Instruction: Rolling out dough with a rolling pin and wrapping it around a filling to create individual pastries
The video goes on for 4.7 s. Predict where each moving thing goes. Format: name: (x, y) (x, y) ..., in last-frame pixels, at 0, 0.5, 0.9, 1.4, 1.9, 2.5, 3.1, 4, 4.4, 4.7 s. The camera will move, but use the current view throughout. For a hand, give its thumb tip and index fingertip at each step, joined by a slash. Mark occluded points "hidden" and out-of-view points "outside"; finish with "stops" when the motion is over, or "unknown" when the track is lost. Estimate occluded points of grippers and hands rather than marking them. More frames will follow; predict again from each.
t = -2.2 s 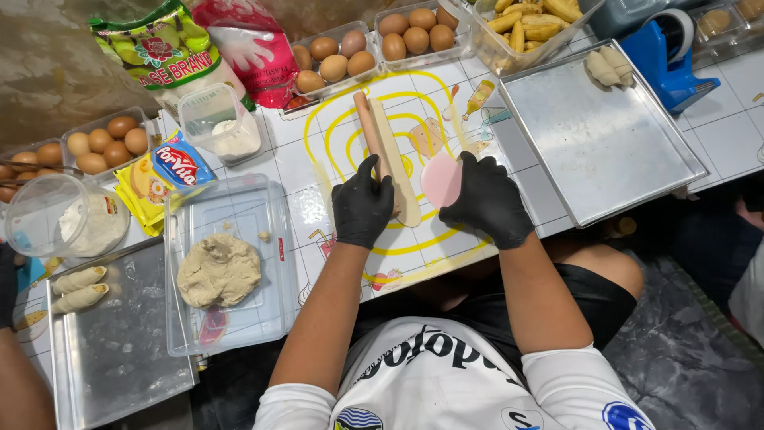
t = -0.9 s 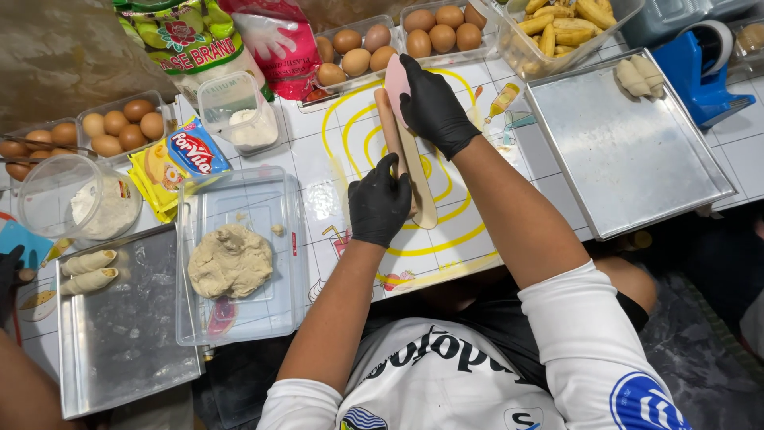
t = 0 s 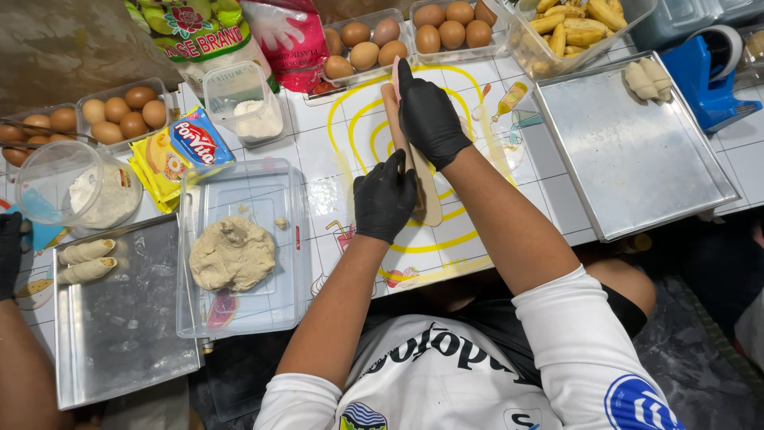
wooden rolling pin: (400, 142) (400, 141) (401, 140) (400, 140) (400, 142) (399, 144) (383, 145) stops
pink dough scraper: (398, 86) (402, 92) (405, 107) (413, 140) (425, 198) (487, 154) (476, 121) stops
left hand: (408, 172)/(400, 153) (409, 172)/(401, 153) (409, 170)/(401, 154) (412, 172)/(401, 153) (411, 172)/(402, 155) (415, 177)/(397, 155) (410, 189)/(405, 166) (428, 229)/(427, 227) (424, 225)/(424, 223) (425, 227)/(424, 216)
right hand: (394, 91)/(401, 77) (395, 101)/(404, 91) (403, 121)/(410, 86) (415, 164)/(421, 122) (435, 223)/(434, 182) (495, 169)/(509, 122) (476, 155)/(472, 134) stops

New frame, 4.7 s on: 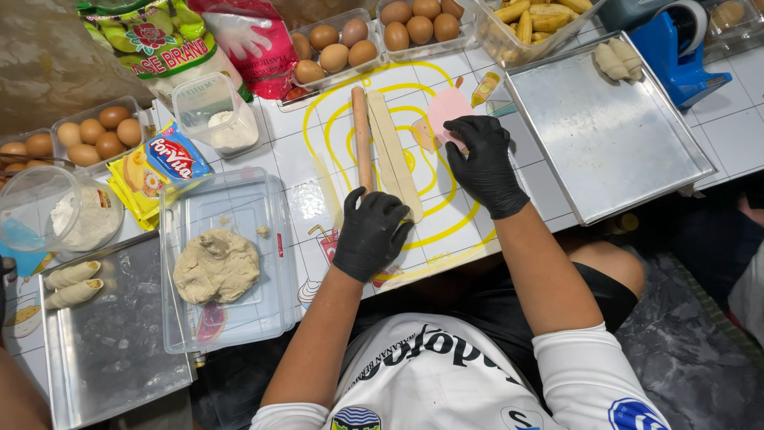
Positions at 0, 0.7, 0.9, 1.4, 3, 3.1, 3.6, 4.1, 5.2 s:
narrow dough offcut strip: (381, 149) (382, 149) (380, 148) (370, 66) hidden outside (377, 175) (387, 212) (374, 220)
left hand: (407, 223)/(405, 213) (385, 191)/(386, 191) (384, 194)/(383, 185) (371, 193)/(367, 180) (418, 215)/(411, 189) (406, 208)/(398, 179) (343, 194)/(391, 172) (378, 196)/(390, 186) (370, 198)/(387, 211)
right hand: (450, 145)/(446, 128) (403, 193)/(393, 167) (397, 178)/(388, 172) (374, 44)/(365, 36) unknown

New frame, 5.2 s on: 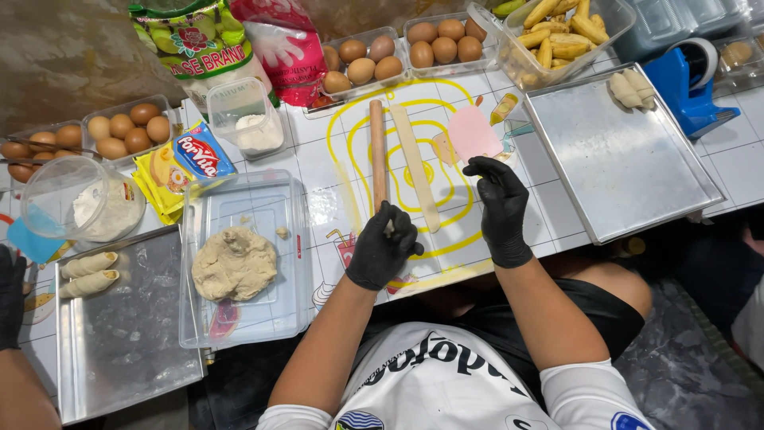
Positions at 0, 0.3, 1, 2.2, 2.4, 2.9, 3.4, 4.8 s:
wooden rolling pin: (380, 160) (380, 160) (380, 160) (380, 160) (377, 160) (424, 199) (424, 204) (431, 222)
narrow dough offcut strip: (390, 227) hidden hidden (274, 190) stops
left hand: (389, 205)/(405, 219) (373, 213)/(389, 216) (158, 198)/(213, 216) (365, 270)/(372, 244) (388, 265)/(393, 248) (399, 227)/(383, 187) (424, 243)/(388, 188) (429, 270)/(391, 210)
right hand: (480, 180)/(476, 159) (485, 184)/(482, 163) (471, 191)/(469, 165) (378, 202)/(399, 178) (367, 195)/(394, 184) (461, 192)/(451, 175) (461, 220)/(450, 178) (462, 261)/(458, 205)

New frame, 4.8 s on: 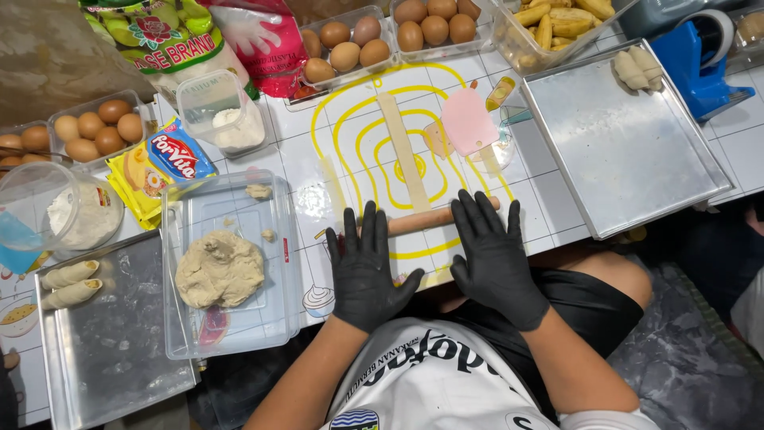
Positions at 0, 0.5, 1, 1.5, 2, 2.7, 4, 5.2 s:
wooden rolling pin: (424, 220) (424, 223) (421, 214) (418, 212) (417, 210) (408, 184) (396, 125) (402, 119)
left hand: (423, 272)/(382, 210) (422, 278)/(383, 215) (420, 263)/(378, 199) (420, 250)/(375, 189) (421, 248)/(375, 188) (389, 160)/(344, 130) (353, 48)/(343, 29) (369, 108)/(365, 89)
right hand: (458, 261)/(453, 202) (459, 264)/(453, 203) (453, 247)/(447, 187) (451, 237)/(445, 178) (451, 235)/(444, 177) (417, 158)/(425, 115) (388, 36)/outside (424, 125)/(413, 102)

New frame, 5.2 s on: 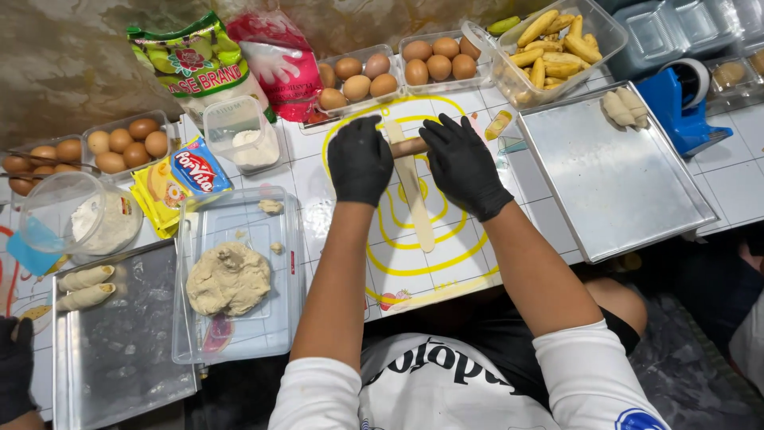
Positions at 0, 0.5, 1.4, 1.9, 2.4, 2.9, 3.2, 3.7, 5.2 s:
wooden rolling pin: (408, 147) (400, 144) (391, 126) (391, 124) (391, 120) (390, 118) (394, 127) (392, 119) (397, 126)
left hand: (378, 136)/(376, 119) (393, 181)/(376, 140) (403, 147)/(364, 102) (401, 152)/(362, 101) (383, 154)/(374, 116) (386, 154)/(373, 114) (383, 150)/(378, 129) (386, 155)/(372, 115) (385, 154)/(369, 115)
right hand: (428, 153)/(419, 132) (422, 155)/(417, 130) (405, 139)/(403, 87) (421, 130)/(404, 116) (423, 137)/(403, 106) (421, 139)/(403, 102) (422, 138)/(410, 119) (416, 140)/(404, 99) (429, 145)/(412, 108)

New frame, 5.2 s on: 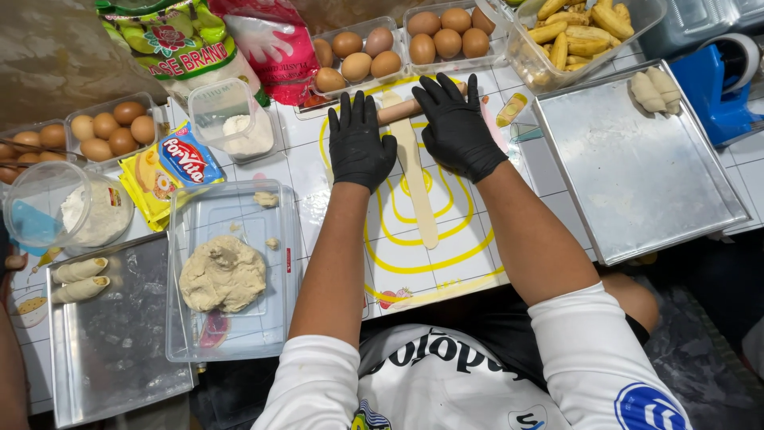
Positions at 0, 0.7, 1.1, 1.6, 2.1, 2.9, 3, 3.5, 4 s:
wooden rolling pin: (399, 111) (402, 118) (402, 127) (404, 139) (405, 139) (409, 149) stops
left hand: (386, 141)/(369, 98) (392, 146)/(372, 107) (391, 158)/(374, 120) (394, 178)/(377, 137) (398, 176)/(381, 138) (396, 173)/(384, 143) (396, 174)/(384, 142) (398, 178)/(386, 138) (402, 182)/(387, 137)
right hand: (434, 132)/(415, 91) (428, 142)/(419, 101) (435, 155)/(422, 114) (437, 168)/(426, 128) (436, 152)/(423, 126) (431, 151)/(424, 134) (430, 149)/(419, 127) (420, 143)/(417, 128) (419, 143)/(419, 132)

